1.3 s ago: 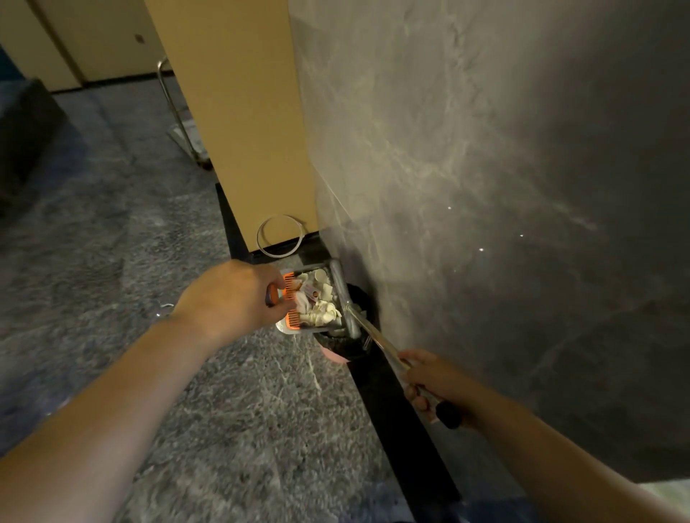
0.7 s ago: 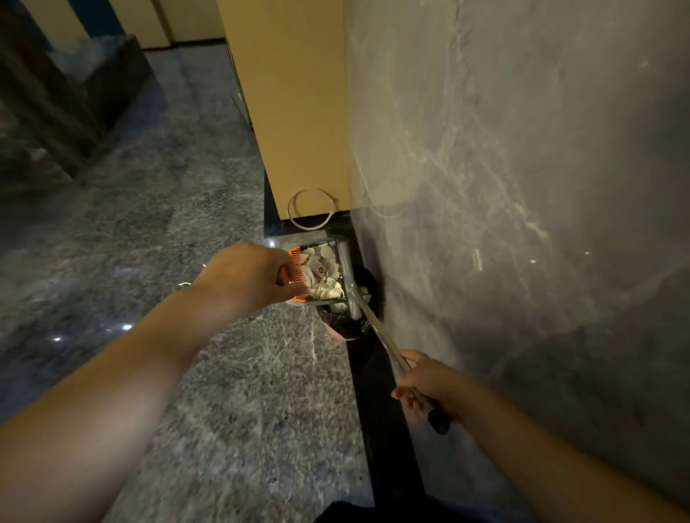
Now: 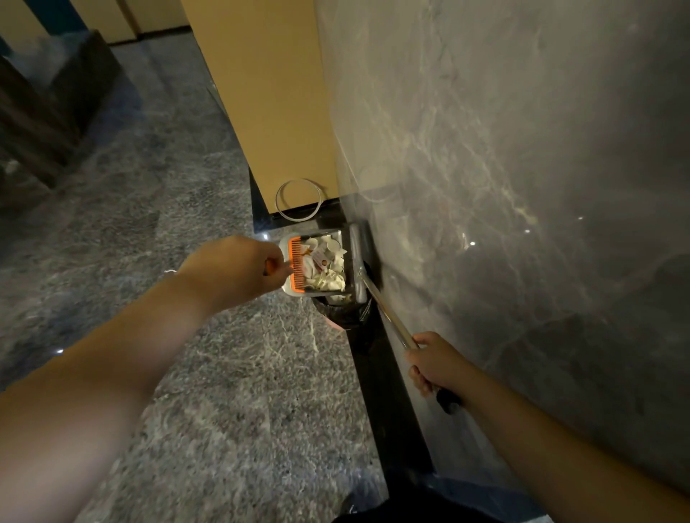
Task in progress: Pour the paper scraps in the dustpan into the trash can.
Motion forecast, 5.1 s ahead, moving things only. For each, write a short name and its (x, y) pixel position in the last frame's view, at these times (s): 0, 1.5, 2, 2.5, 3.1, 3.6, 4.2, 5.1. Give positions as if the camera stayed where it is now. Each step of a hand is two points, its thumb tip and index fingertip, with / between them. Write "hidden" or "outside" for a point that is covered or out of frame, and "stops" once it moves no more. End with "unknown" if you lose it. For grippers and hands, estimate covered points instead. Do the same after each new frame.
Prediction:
gray long-handled dustpan with orange comb: (314, 262) (334, 256) (322, 258) (314, 249) (313, 254) (311, 252) (299, 253) (296, 258)
gray broom with metal handle: (385, 307) (394, 312) (391, 308) (391, 304) (390, 301) (382, 291) (376, 275) (359, 289)
crumpled white paper scraps: (325, 263) (342, 267) (334, 270) (335, 268) (338, 274) (331, 274) (332, 279) (343, 289)
left hand: (289, 264)/(275, 271) (317, 209)/(301, 215) (307, 222)/(292, 230) (312, 217)/(289, 226) (298, 205)/(281, 214) (296, 213)/(279, 221) (285, 209)/(268, 218) (282, 202)/(264, 213)
right hand: (407, 352)/(406, 340) (407, 350)/(405, 348) (407, 349)/(404, 344) (410, 344)/(404, 337) (411, 341)/(407, 322) (401, 331)/(397, 322) (398, 313)/(393, 302) (384, 326)/(377, 317)

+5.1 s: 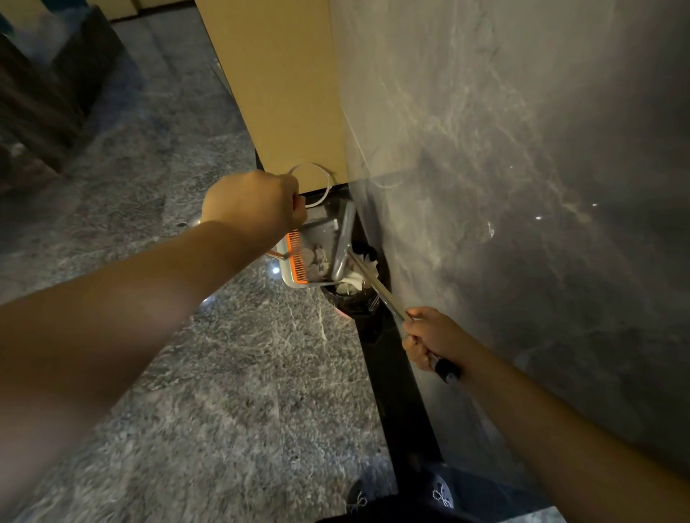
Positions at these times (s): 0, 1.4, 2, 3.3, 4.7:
gray long-handled dustpan with orange comb: (313, 253) (307, 260) (347, 266) (344, 257) (324, 242)
gray broom with metal handle: (376, 285) (391, 280) (405, 294) (409, 302) (409, 306)
left hand: (297, 193)/(278, 204) (286, 198)/(265, 210) (354, 217)/(329, 221) (341, 212)/(321, 208) (325, 164)/(299, 165)
right hand: (403, 325)/(395, 315) (423, 326)/(418, 306) (432, 339)/(427, 317) (429, 344)/(421, 329) (428, 346)/(421, 325)

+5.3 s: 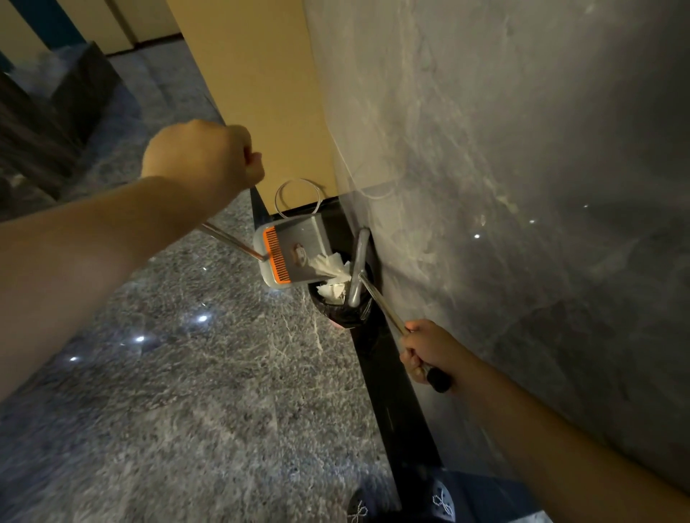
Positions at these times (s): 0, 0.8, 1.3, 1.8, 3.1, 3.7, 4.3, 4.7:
gray long-handled dustpan with orange comb: (294, 251) (262, 269) (290, 271) (314, 262) (256, 299) (224, 307) (235, 337) (234, 334)
gray broom with metal handle: (383, 305) (379, 303) (375, 304) (374, 297) (350, 311) (344, 303) (336, 300) (296, 312)
left hand: (259, 154)/(236, 165) (206, 147)/(183, 166) (226, 154)/(206, 171) (318, 212)/(299, 214) (196, 222)/(174, 235) (145, 223)/(122, 243) (146, 246)/(126, 256) (134, 229)/(123, 245)
right hand: (404, 341)/(397, 321) (402, 340)/(395, 320) (400, 342)/(391, 326) (396, 329)/(387, 311) (386, 351)/(376, 338) (377, 344)/(370, 324) (368, 336)/(361, 316) (323, 335)/(320, 322)

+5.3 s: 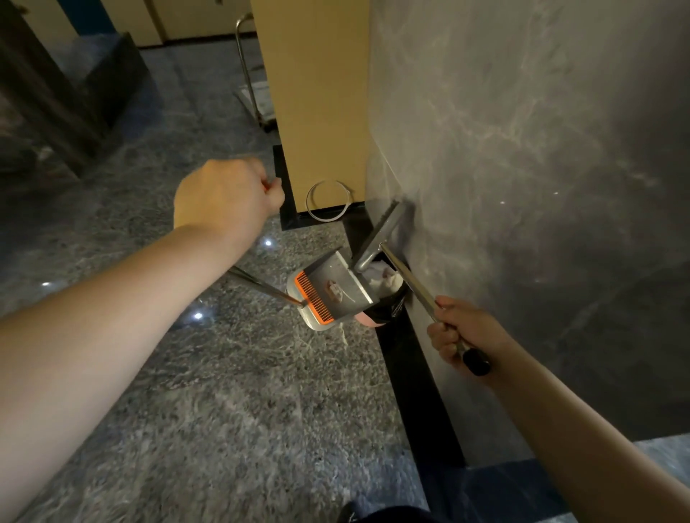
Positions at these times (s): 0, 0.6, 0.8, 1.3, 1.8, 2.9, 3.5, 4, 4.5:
gray long-handled dustpan with orange comb: (331, 290) (298, 366) (260, 364) (199, 373) (260, 366) (348, 292) (354, 269) (367, 273) (395, 281)
gray broom with metal handle: (410, 278) (367, 321) (325, 321) (271, 357) (330, 379) (396, 325) (390, 303) (407, 310) (441, 320)
left hand: (274, 172)/(261, 182) (203, 240)/(185, 257) (180, 248)/(167, 260) (168, 275)/(159, 284) (246, 283)/(236, 285) (365, 242)/(349, 238) (379, 243)/(387, 237) (398, 243)/(402, 239) (424, 246)/(426, 241)
right hand: (432, 310)/(431, 298) (399, 348)/(381, 337) (355, 348)/(345, 337) (291, 378)/(287, 369) (341, 400)/(338, 391) (418, 310)/(418, 308) (426, 303)/(429, 299) (451, 301)/(458, 298) (484, 301)/(493, 309)

